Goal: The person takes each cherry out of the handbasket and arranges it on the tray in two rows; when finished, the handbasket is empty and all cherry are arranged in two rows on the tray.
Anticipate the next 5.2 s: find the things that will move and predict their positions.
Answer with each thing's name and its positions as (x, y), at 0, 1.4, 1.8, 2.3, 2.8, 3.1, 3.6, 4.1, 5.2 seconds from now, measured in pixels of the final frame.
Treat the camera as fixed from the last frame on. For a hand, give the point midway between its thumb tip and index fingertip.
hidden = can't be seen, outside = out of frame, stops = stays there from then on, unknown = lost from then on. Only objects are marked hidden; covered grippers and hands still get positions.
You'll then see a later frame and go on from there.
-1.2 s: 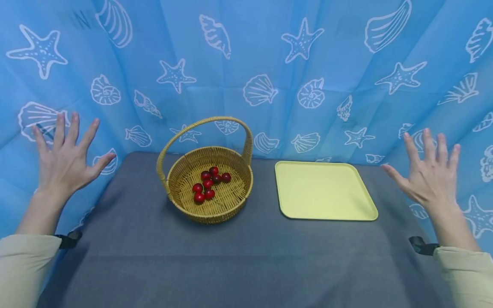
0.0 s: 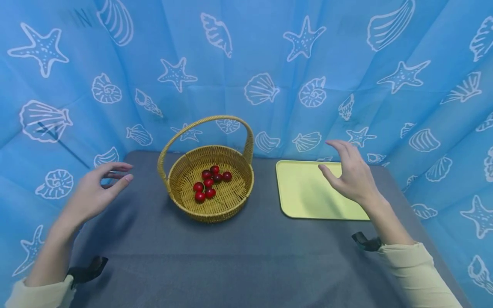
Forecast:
red cherry: (227, 176) (227, 176) (227, 176) (227, 176) (227, 176) (227, 178) (227, 180) (222, 175) (263, 166)
left hand: (137, 171) (188, 207) stops
right hand: (329, 154) (229, 171) (219, 161) (217, 159) (221, 172) (224, 178) (223, 174) (219, 168) (264, 160)

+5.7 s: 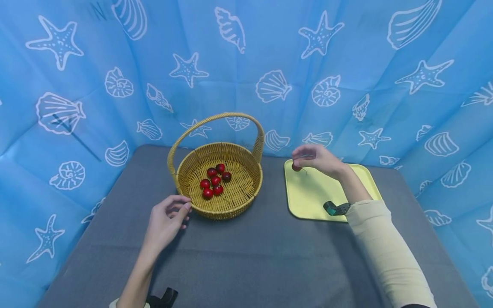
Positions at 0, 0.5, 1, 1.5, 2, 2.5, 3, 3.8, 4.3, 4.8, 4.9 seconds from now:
right hand: (298, 160) (297, 165) (298, 168) (299, 167) (296, 167) (298, 167) (298, 168) (275, 160) (246, 163) (224, 157) (222, 157)

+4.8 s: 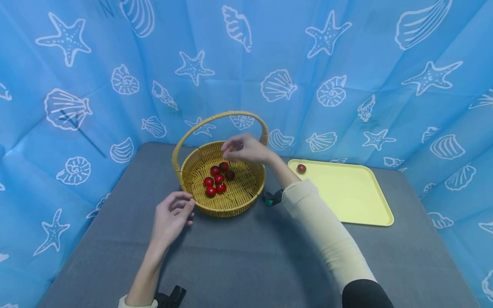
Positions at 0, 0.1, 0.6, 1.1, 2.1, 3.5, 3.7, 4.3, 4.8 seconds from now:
red cherry: (224, 167) (224, 167) (224, 167) (224, 166) (222, 156) (298, 152) (309, 151) (326, 159) (325, 168)
right hand: (228, 155) (226, 155) (225, 157) (227, 165) (225, 156) (302, 154) (312, 153) (327, 159) (328, 168)

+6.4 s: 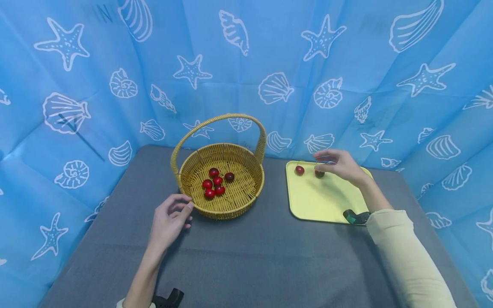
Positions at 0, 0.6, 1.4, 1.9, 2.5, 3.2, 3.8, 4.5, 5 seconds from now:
dark red cherry: (230, 177) (230, 177) (230, 177) (230, 177) (230, 177) (228, 176) (227, 174) (232, 167) (252, 169)
right hand: (319, 162) (298, 162) (249, 169) (230, 161) (226, 160) (229, 176) (229, 176) (235, 169) (256, 172)

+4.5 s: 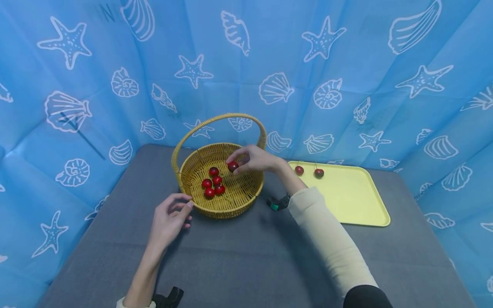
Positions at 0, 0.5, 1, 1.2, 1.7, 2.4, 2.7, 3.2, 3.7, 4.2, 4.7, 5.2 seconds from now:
dark red cherry: (233, 166) (253, 168) (291, 164) (303, 162) (329, 167) (334, 173) stops
right hand: (235, 168) (257, 171) (294, 168) (307, 166) (332, 168) (338, 172) (339, 172) (340, 167) (322, 162) (291, 167) (260, 171) (230, 166)

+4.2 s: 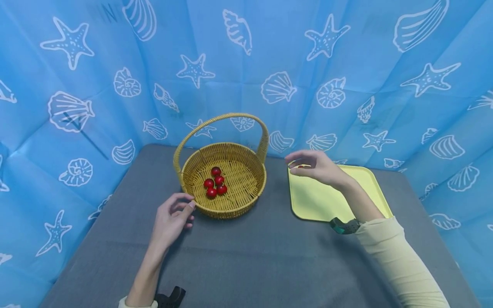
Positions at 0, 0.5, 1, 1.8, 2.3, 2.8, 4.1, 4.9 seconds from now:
red cherry: (216, 172) (216, 172) (216, 172) (216, 172) (216, 172) (215, 172) (229, 159) (271, 167)
right hand: (294, 167) (262, 171) (232, 166) (220, 160) (221, 162) (219, 169) (232, 160) (274, 170)

